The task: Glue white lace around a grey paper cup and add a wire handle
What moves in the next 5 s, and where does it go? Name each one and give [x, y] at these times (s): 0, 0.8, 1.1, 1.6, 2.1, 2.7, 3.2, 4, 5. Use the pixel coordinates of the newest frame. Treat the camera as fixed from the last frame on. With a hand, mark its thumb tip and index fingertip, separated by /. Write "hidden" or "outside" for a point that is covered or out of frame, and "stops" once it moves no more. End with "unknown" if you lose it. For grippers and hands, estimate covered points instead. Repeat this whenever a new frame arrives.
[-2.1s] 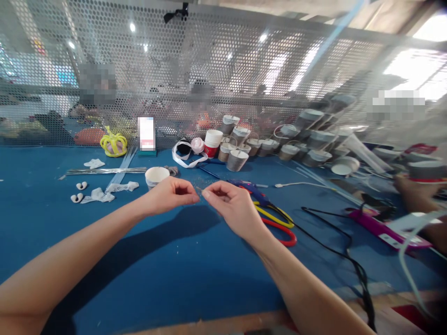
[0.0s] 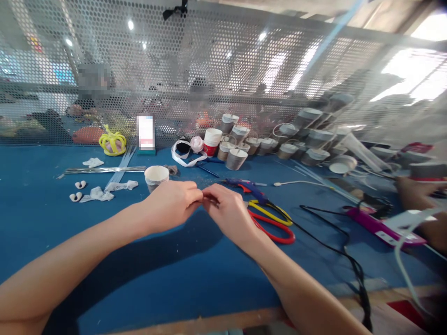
thin twisted silver wire: [196, 194] [201, 192] [196, 197] [201, 190] [195, 199] [221, 211] [212, 211] [198, 222] [181, 222]
left hand: [198, 201]/[196, 207] [198, 200]/[197, 205] [193, 190]/[190, 195] [195, 195]/[193, 201] [193, 191]/[191, 195] [200, 186]/[201, 187] [203, 190]/[198, 193] [203, 192]/[197, 197] [205, 195]/[196, 202]
right hand: [205, 198]/[200, 202] [207, 194]/[204, 196] [204, 202]/[199, 209] [204, 192]/[204, 194] [203, 203]/[199, 210] [203, 187]/[205, 190] [200, 192]/[200, 195] [202, 186]/[201, 193] [208, 182]/[197, 185]

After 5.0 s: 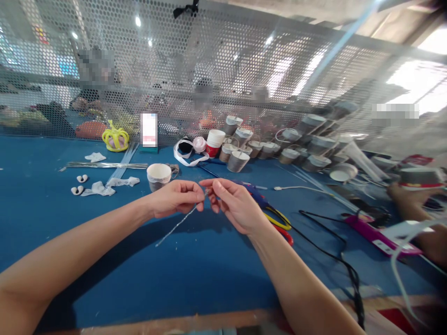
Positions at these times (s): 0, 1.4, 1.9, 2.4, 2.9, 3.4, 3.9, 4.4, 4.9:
thin twisted silver wire: [183, 220] [177, 213] [174, 215] [170, 214] [182, 207] [194, 201] [205, 195] [179, 216] [182, 215]
left hand: [209, 195]/[198, 201] [205, 195]/[197, 200] [205, 196]/[198, 201] [203, 199]/[197, 203] [197, 194]/[196, 197] [198, 194]/[197, 198] [202, 197]/[199, 200] [209, 195]/[199, 201] [207, 193]/[199, 199]
right hand: [211, 182]/[200, 185] [212, 183]/[200, 189] [204, 189]/[205, 198] [203, 192]/[208, 203] [201, 188]/[197, 195] [201, 187]/[207, 198] [207, 182]/[209, 194] [209, 182]/[208, 190] [207, 187]/[205, 189]

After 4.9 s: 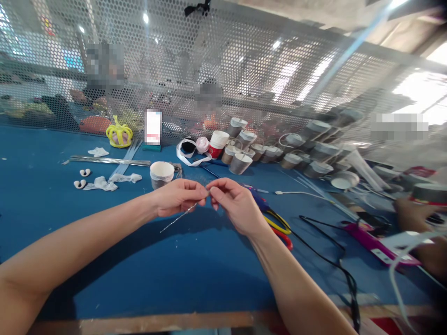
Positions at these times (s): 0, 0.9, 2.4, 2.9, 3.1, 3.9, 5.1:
thin twisted silver wire: [184, 213] [188, 218] [203, 211] [196, 203] [191, 190] [201, 216] [192, 233]
left hand: [212, 193]/[202, 199] [208, 197]/[203, 199] [206, 186]/[203, 188] [202, 178]/[196, 182] [194, 164]/[186, 168] [196, 185]/[188, 191] [203, 203]/[193, 204]
right hand: [211, 186]/[209, 189] [207, 190]/[210, 196] [201, 192]/[205, 194] [196, 185]/[199, 187] [195, 178]/[194, 183] [187, 196]/[191, 201] [199, 189]/[196, 192]

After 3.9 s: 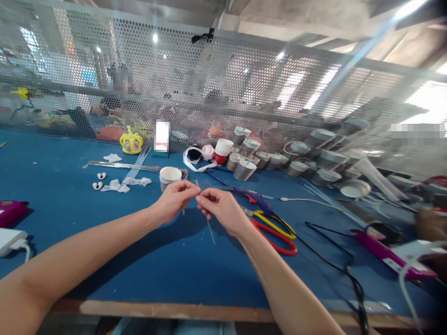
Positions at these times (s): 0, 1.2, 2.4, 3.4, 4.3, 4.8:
thin twisted silver wire: [207, 216] [199, 230] [191, 222] [189, 229] [190, 230] [190, 226]
left hand: [202, 188]/[195, 193] [209, 203]/[199, 204] [203, 199]/[199, 202] [208, 203]/[200, 206] [206, 205]/[198, 208] [204, 204]/[198, 206]
right hand: [194, 198]/[198, 202] [205, 191]/[202, 194] [202, 192]/[208, 199] [201, 192]/[206, 199] [200, 192]/[205, 200] [203, 189]/[201, 198]

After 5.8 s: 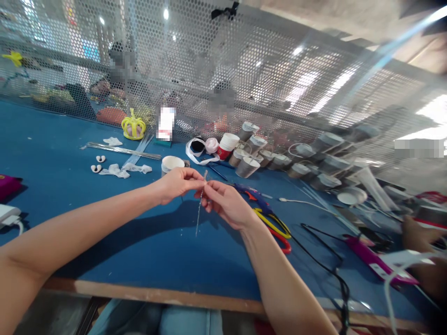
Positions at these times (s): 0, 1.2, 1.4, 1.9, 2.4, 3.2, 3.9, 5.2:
thin twisted silver wire: [200, 203] [200, 202] [201, 202] [202, 210] [192, 217] [188, 214] [188, 208] [184, 213]
left hand: [209, 184]/[202, 185] [206, 183]/[202, 184] [205, 184]/[201, 185] [210, 189]/[204, 192] [211, 198]/[202, 200] [206, 199]/[198, 200] [203, 189]/[192, 187] [195, 194]/[186, 193]
right hand: [203, 185]/[201, 192] [197, 190]/[203, 193] [196, 189]/[203, 193] [212, 181]/[205, 179] [206, 187]/[210, 192] [202, 187]/[210, 193] [192, 177]/[199, 185] [194, 179]/[192, 187]

